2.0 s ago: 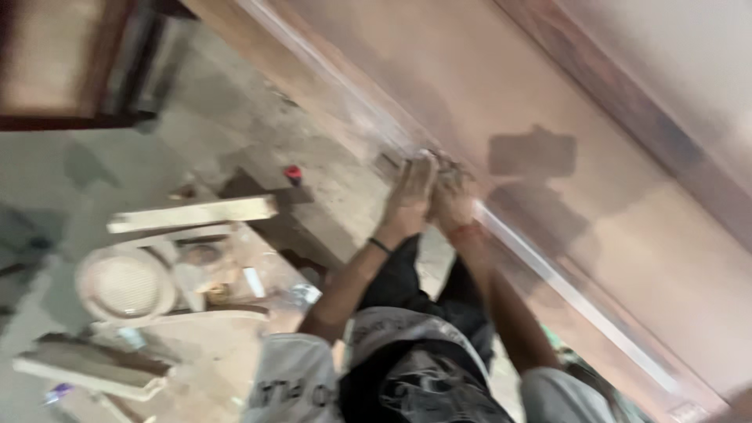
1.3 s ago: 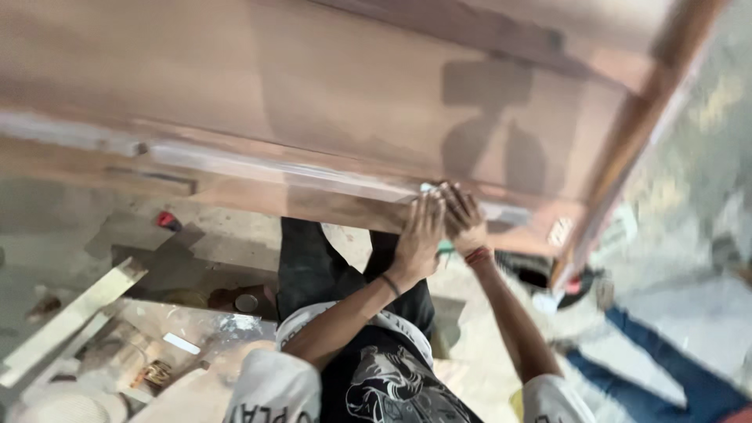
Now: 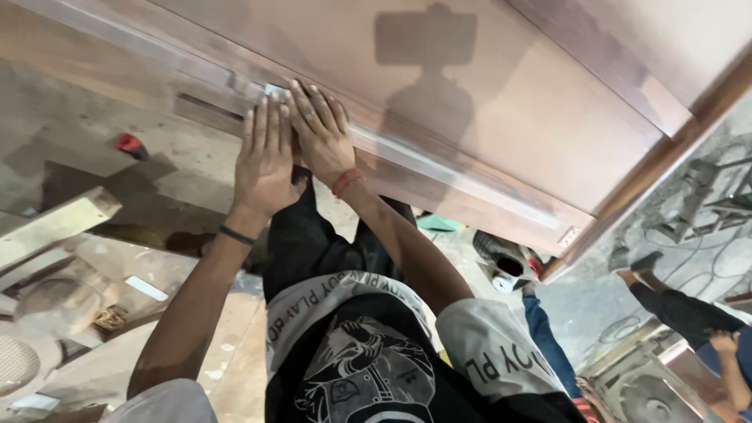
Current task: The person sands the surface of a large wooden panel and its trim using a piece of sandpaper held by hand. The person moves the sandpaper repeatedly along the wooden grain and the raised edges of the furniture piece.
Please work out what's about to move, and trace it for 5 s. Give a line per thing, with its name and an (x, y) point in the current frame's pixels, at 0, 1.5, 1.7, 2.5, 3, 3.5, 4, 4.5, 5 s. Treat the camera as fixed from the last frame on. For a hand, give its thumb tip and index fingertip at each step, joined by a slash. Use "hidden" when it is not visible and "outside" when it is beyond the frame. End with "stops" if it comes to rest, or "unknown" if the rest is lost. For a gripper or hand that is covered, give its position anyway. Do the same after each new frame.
light blue sandpaper piece: (276, 93) (314, 110) (249, 81) (533, 202) (464, 172) (257, 85) (384, 143) (553, 207) (456, 169)
left hand: (309, 170)/(282, 103) (310, 169)/(314, 128) (260, 159)/(251, 97) (524, 238)/(536, 215) (457, 212)/(464, 184) (286, 154)/(266, 110) (395, 208)/(387, 160) (534, 238)/(551, 219) (442, 210)/(455, 182)
right hand: (302, 127)/(293, 94) (332, 137)/(326, 106) (275, 124)/(265, 80) (544, 222)/(535, 203) (469, 186)/(469, 170) (281, 123)/(263, 89) (402, 170)/(394, 151) (549, 223)/(563, 204) (456, 186)/(467, 160)

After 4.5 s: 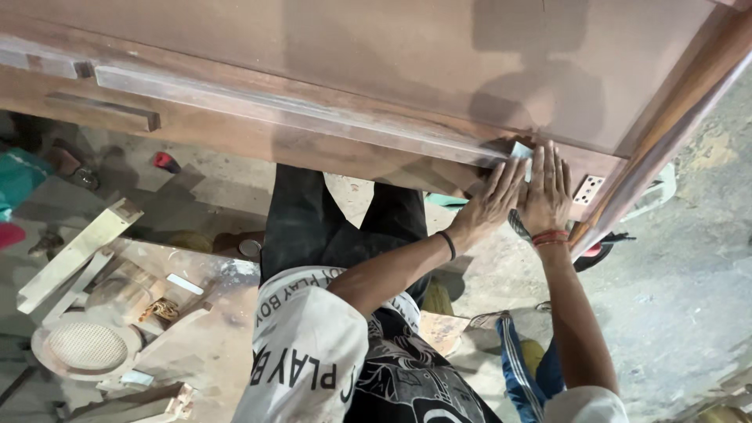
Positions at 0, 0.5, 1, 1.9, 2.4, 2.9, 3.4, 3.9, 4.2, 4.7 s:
light blue sandpaper piece: (523, 155) (362, 123) (97, 70) (508, 146) (292, 96) (127, 76) (460, 154) (427, 136) (214, 91) (163, 80)
left hand: (501, 201)/(519, 171) (350, 176)/(353, 139) (144, 130)/(95, 85) (498, 194)/(513, 160) (304, 165)/(280, 99) (176, 156)/(128, 86) (449, 205)/(455, 168) (421, 188)/(425, 151) (247, 167)/(227, 114) (213, 155)/(180, 99)
right hand: (524, 178)/(536, 149) (378, 145)/(375, 110) (152, 94)/(104, 58) (505, 183)/(522, 158) (304, 154)/(308, 101) (193, 143)/(157, 85) (465, 204)/(470, 163) (426, 195)/(440, 147) (241, 162)/(230, 101) (199, 137)/(180, 79)

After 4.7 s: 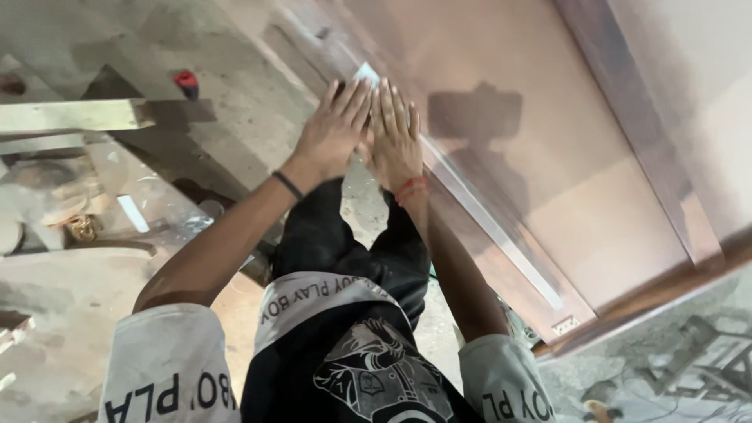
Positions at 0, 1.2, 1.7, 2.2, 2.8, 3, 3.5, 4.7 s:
light blue sandpaper piece: (368, 76) (405, 111) (404, 116) (542, 271) (431, 149) (382, 95) hidden hidden
left hand: (354, 150)/(368, 97) (399, 166)/(416, 125) (386, 170)/(407, 124) (515, 316)/(542, 291) (410, 185)/(427, 149) (374, 138)/(389, 107) (466, 244)/(484, 218) (357, 95)/(362, 79)
right hand: (360, 132)/(381, 84) (397, 157)/(413, 118) (394, 160)/(411, 125) (532, 299)/(545, 280) (412, 176)/(418, 161) (384, 139)/(388, 114) (465, 233)/(483, 213) (365, 115)/(367, 87)

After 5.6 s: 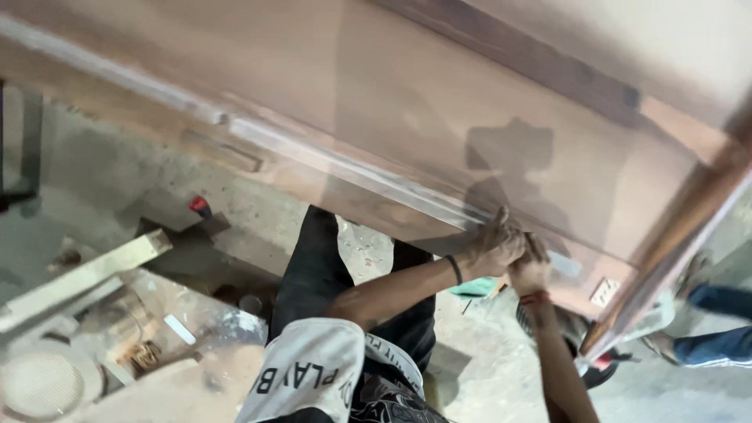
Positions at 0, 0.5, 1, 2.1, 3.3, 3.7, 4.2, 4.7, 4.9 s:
left hand: (513, 253)/(508, 241) (283, 130)/(283, 134) (407, 210)/(405, 203) (285, 145)/(299, 131) (474, 234)/(475, 222) (312, 160)/(306, 137) (463, 223)/(478, 203) (512, 266)/(515, 248) (436, 225)/(447, 203)
right hand: (515, 245)/(517, 231) (289, 150)/(282, 141) (419, 210)/(419, 205) (314, 151)/(307, 141) (479, 231)/(479, 224) (313, 158)/(317, 154) (457, 229)/(462, 219) (526, 265)/(532, 250) (436, 222)/(441, 210)

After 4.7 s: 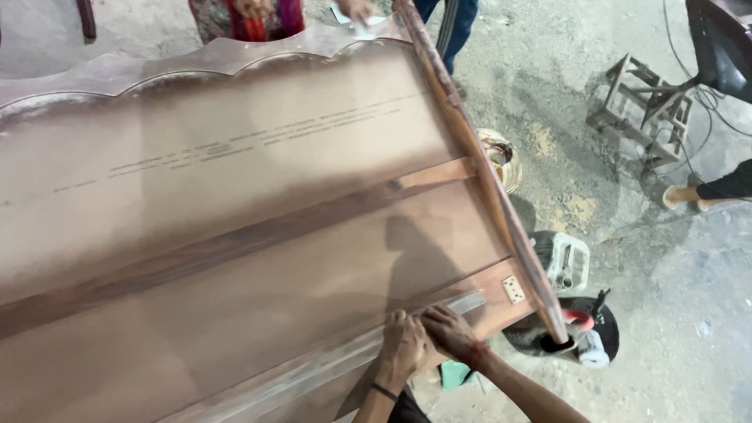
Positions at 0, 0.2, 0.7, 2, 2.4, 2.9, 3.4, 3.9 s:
light blue sandpaper piece: hidden hidden hidden (182, 408) (291, 363) (264, 377) (235, 392) (256, 384)
left hand: (423, 341)/(414, 326) (339, 374)/(332, 349) outside/(203, 408) outside/(185, 405) (309, 389)/(288, 368) (480, 311)/(470, 285) outside/(232, 398) (315, 422)/(265, 390)
right hand: (428, 332)/(420, 318) (341, 369)/(335, 357) outside/(216, 415) outside/(204, 411) (318, 384)/(308, 370) (488, 298)/(481, 281) (272, 412)/(248, 396) (290, 396)/(271, 380)

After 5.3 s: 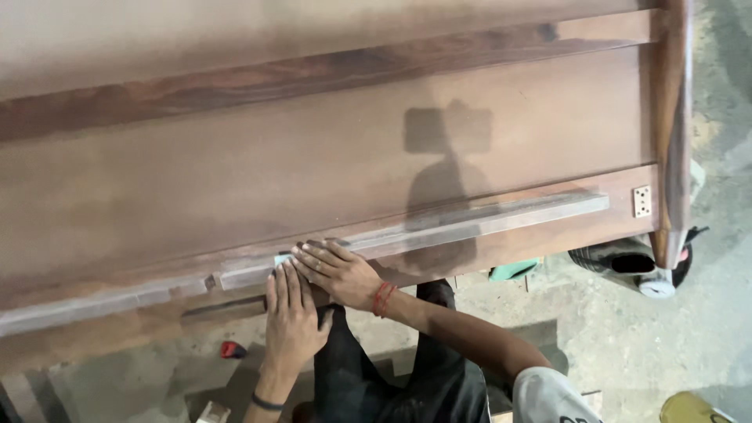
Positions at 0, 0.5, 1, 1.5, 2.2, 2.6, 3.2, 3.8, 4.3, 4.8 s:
light blue sandpaper piece: (284, 261) (479, 224) (498, 217) (221, 275) (574, 197) (452, 223) (253, 271) (569, 202) (555, 230) (532, 254)
left hand: (333, 313)/(297, 270) (521, 279)/(495, 235) (515, 267)/(506, 236) (283, 308)/(234, 283) (587, 248)/(578, 208) (495, 274)/(458, 233) (324, 306)/(264, 284) (605, 273)/(576, 218) (454, 254)/(439, 210) (481, 174)/(490, 132)
right hand: (319, 286)/(296, 262) (503, 269)/(488, 226) (524, 233)/(504, 223) (268, 290)/(237, 271) (590, 216)/(582, 200) (476, 235)/(463, 221) (301, 284)/(271, 268) (594, 219)/(577, 207) (554, 247)/(579, 230) (522, 256)/(538, 257)

